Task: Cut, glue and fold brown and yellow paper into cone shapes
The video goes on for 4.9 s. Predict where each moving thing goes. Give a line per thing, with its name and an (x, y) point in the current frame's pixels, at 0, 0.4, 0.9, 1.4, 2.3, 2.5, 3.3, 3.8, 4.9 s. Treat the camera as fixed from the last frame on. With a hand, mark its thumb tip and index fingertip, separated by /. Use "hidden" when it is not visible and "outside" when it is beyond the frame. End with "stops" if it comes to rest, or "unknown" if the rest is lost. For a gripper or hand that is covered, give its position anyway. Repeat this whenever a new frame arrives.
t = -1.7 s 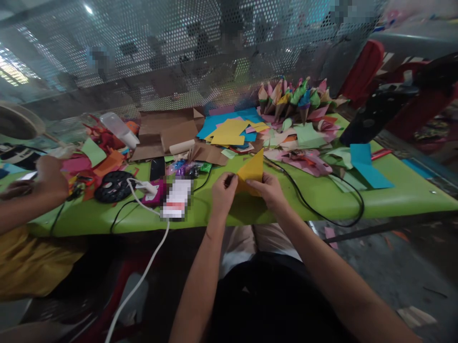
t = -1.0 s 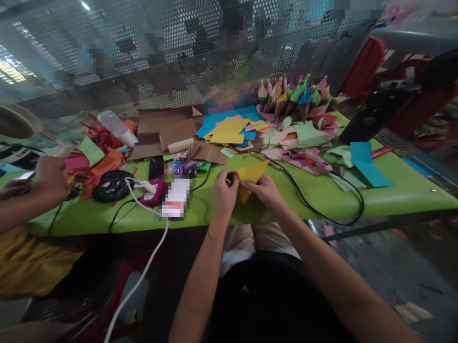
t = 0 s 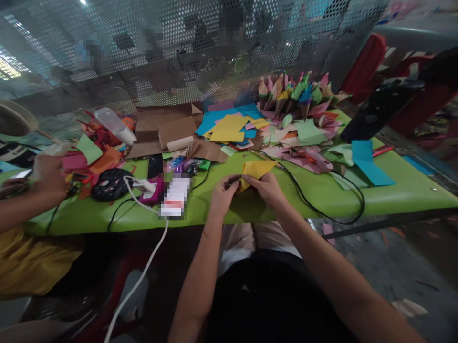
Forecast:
folded yellow paper: (255, 171) (255, 171) (255, 171) (255, 170) (246, 173) (248, 173) (248, 180) (248, 182) (253, 185)
left hand: (241, 181)/(241, 177) (240, 182)/(241, 178) (240, 182)/(240, 177) (241, 183)/(240, 177) (231, 185)/(232, 175) (232, 185)/(232, 174) (228, 186)/(236, 175) (230, 188)/(235, 176) (233, 191)/(234, 184)
right hand: (241, 177)/(244, 181) (241, 177)/(244, 179) (240, 178)/(242, 178) (241, 178)/(243, 179) (251, 169)/(248, 175) (253, 168)/(251, 171) (246, 181)/(241, 168) (248, 176)/(249, 175) (253, 174)/(255, 175)

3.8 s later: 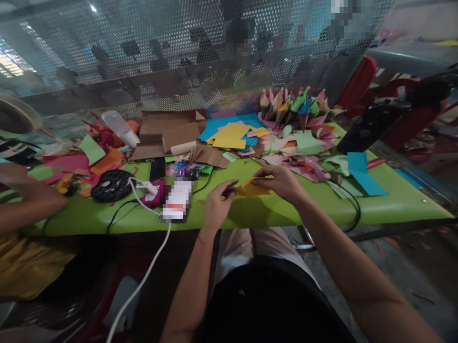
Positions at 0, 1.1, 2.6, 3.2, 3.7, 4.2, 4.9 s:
folded yellow paper: (250, 188) (255, 191) (258, 200) (256, 198) (258, 197) (258, 197) (254, 201)
left hand: (232, 193)/(238, 182) (235, 196)/(236, 189) (242, 193)/(245, 193) (237, 193)/(241, 196) (230, 192)/(233, 197) (233, 192)/(235, 195) (239, 191)/(242, 193)
right hand: (251, 182)/(251, 181) (255, 179)/(257, 181) (250, 188)/(251, 189) (251, 185)/(250, 187) (254, 185)/(254, 188) (253, 186)/(253, 189) (249, 187)/(248, 190)

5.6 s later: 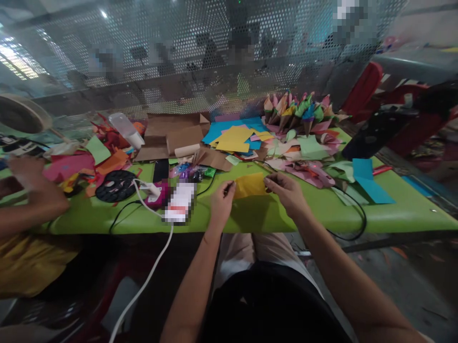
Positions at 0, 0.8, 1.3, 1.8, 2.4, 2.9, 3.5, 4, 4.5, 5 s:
folded yellow paper: (250, 186) (257, 182) (259, 181) (260, 183) (255, 165) (253, 172) stops
left hand: (234, 183)/(236, 185) (240, 183)/(246, 180) (245, 182)/(248, 181) (243, 176)/(248, 176) (238, 165)/(243, 163) (238, 169)/(241, 169) stops
right hand: (263, 180)/(264, 184) (256, 179)/(256, 181) (258, 177)/(256, 179) (257, 175)/(256, 177) (249, 164)/(249, 163) (246, 167)/(247, 169) stops

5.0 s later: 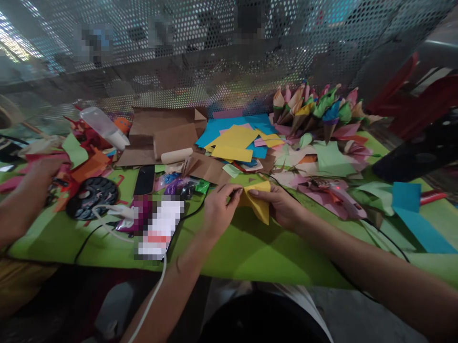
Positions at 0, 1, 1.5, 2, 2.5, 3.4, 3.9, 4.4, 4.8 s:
folded yellow paper: (258, 200) (260, 197) (259, 197) (249, 189) (244, 194) (257, 208) (257, 213) (256, 215) (247, 193)
left hand: (239, 190)/(243, 191) (240, 192)/(246, 190) (241, 192)/(249, 187) (235, 190)/(240, 182) (238, 190)/(240, 185) (240, 195)/(244, 195) (244, 196)/(245, 197) (245, 197)/(246, 199) (236, 188)/(233, 190)
right hand: (249, 194)/(249, 192) (251, 191)/(252, 191) (252, 187)/(251, 186) (249, 192)/(242, 182) (251, 191)/(241, 190) (248, 191)/(246, 193) (248, 194)/(250, 196) (250, 196)/(252, 199) (244, 195)/(245, 187)

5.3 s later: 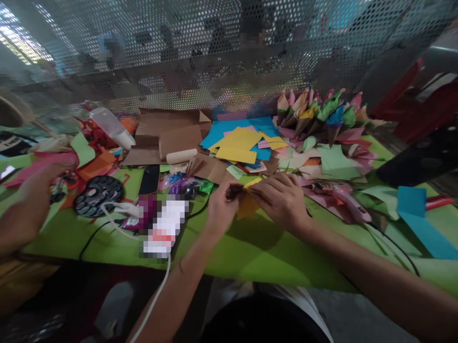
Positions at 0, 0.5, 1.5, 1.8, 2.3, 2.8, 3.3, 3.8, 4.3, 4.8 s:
folded yellow paper: (248, 198) (247, 195) (249, 198) (250, 201) (242, 195) (249, 200) (261, 205) (252, 207) stops
left hand: (244, 193)/(243, 189) (244, 193)/(246, 191) (245, 195)/(250, 190) (240, 188)/(240, 188) (237, 185)/(229, 186) (240, 188)/(238, 183) (251, 200)/(251, 194) (243, 191)/(237, 191) (244, 191)/(238, 192) (246, 193)/(240, 191)
right hand: (252, 190)/(249, 192) (255, 190)/(248, 191) (253, 190)/(249, 193) (257, 186)/(249, 187) (258, 187)/(256, 177) (267, 183)/(266, 178) (271, 182)/(270, 178) (271, 186)/(271, 183) (266, 179)/(258, 182) (265, 185)/(265, 182)

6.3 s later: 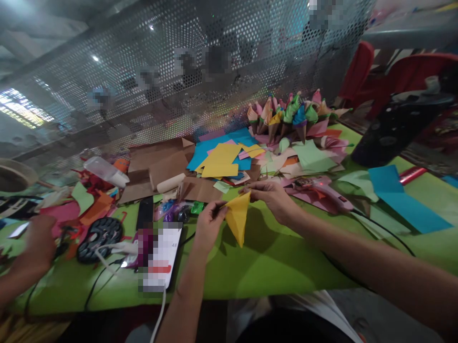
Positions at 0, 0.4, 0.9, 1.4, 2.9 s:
folded yellow paper: (238, 214) (236, 213) (237, 215) (236, 222) (245, 227)
left hand: (229, 208)/(228, 205) (227, 207)/(227, 206) (233, 208)/(231, 206) (235, 210)/(235, 212) (240, 214)/(239, 224)
right hand: (244, 194)/(240, 193) (246, 186)/(239, 193) (240, 197)/(246, 197) (236, 206)/(241, 207) (235, 211)/(241, 214)

